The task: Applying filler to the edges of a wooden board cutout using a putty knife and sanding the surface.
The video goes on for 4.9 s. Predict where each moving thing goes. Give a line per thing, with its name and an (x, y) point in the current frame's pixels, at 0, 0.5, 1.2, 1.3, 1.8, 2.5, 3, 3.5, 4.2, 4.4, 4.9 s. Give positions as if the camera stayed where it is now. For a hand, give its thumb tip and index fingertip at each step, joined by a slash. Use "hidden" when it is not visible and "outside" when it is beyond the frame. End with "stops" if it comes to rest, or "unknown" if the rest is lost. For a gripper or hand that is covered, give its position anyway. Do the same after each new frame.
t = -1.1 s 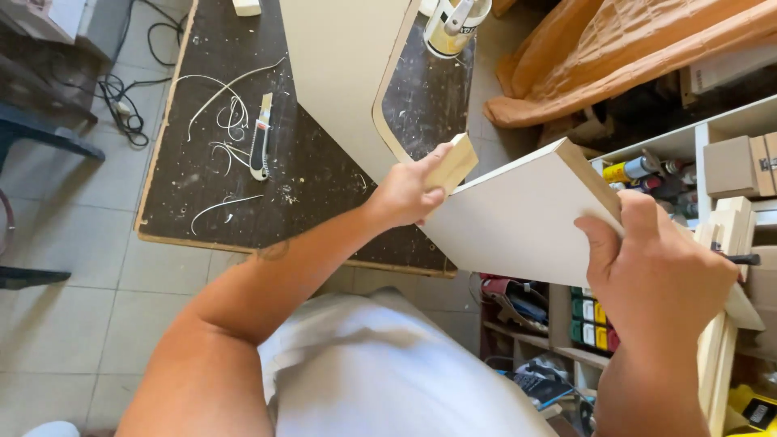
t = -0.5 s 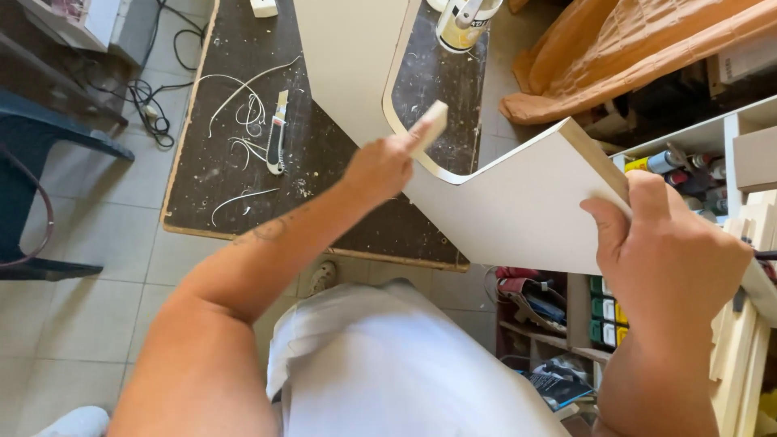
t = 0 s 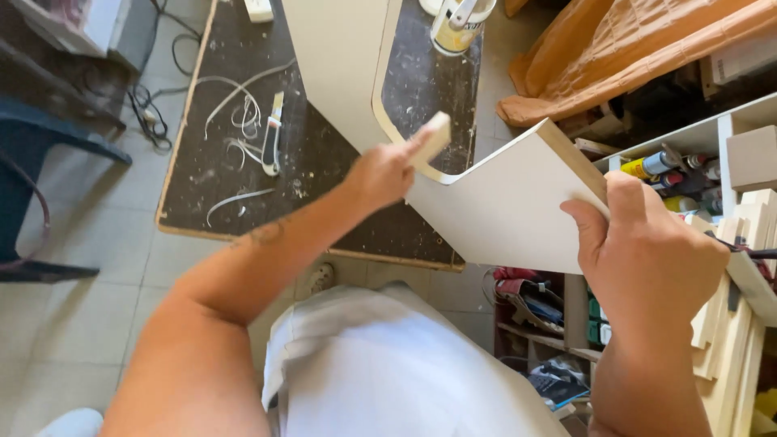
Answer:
white board with U-shaped cutout: (415, 192) (381, 155) (388, 151) (386, 153) (403, 179) (402, 178) (400, 173) (399, 174) (405, 169) (409, 168) (413, 170)
small wooden sanding block: (430, 140) (444, 152) (495, 125) (499, 120) (410, 110) (408, 90) outside outside (402, 92) (406, 98) (415, 113)
left hand: (408, 166)/(430, 124) (430, 180)/(446, 132) (478, 151)/(493, 88) (489, 146)/(496, 78) (368, 145)/(419, 113) (363, 121)/(420, 96) (405, 43)/outside (393, 32)/outside (359, 123)/(410, 89) (369, 132)/(409, 99) (390, 141)/(410, 108)
right hand: (567, 194)/(620, 190) (572, 186)/(619, 182) (578, 186)/(628, 180) (577, 186)/(626, 181) (572, 192)/(628, 188) (563, 198)/(618, 193) (558, 204)/(620, 199) (555, 208)/(618, 208) (555, 199)/(617, 185) (559, 196)/(622, 181) (557, 193)/(620, 175)

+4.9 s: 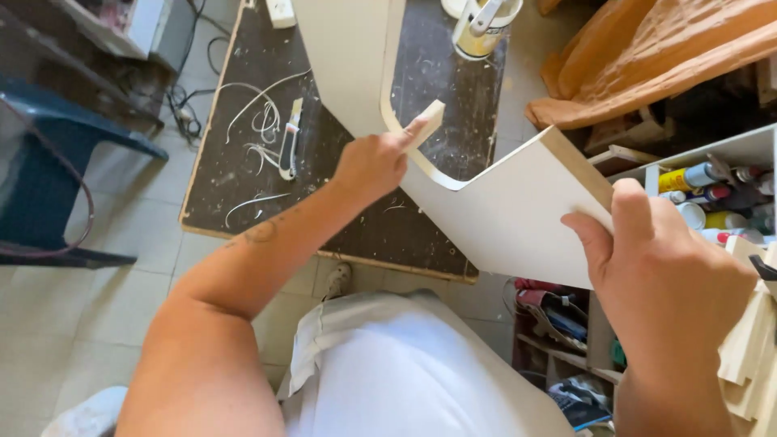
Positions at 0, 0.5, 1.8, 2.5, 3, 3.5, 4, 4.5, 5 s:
white board with U-shaped cutout: (415, 185) (396, 156) (390, 175) (400, 157) (407, 159) (414, 155) (426, 145) (495, 99) (499, 136)
small wooden sanding block: (425, 124) (438, 158) (293, 193) (286, 199) stops
left hand: (400, 151)/(422, 118) (425, 183)/(431, 140) (296, 207)/(268, 197) (379, 151)/(388, 151) (402, 173)/(414, 163) outside outside (257, 134)/(309, 111) (319, 254)/(337, 210)
right hand: (563, 216)/(633, 199) (567, 221)/(636, 205) (582, 243)/(636, 224) (539, 284)/(594, 258) (545, 295)/(597, 258) (628, 353)/(620, 286) (554, 276)/(552, 288) (631, 184)/(616, 176) (614, 179)/(603, 157)

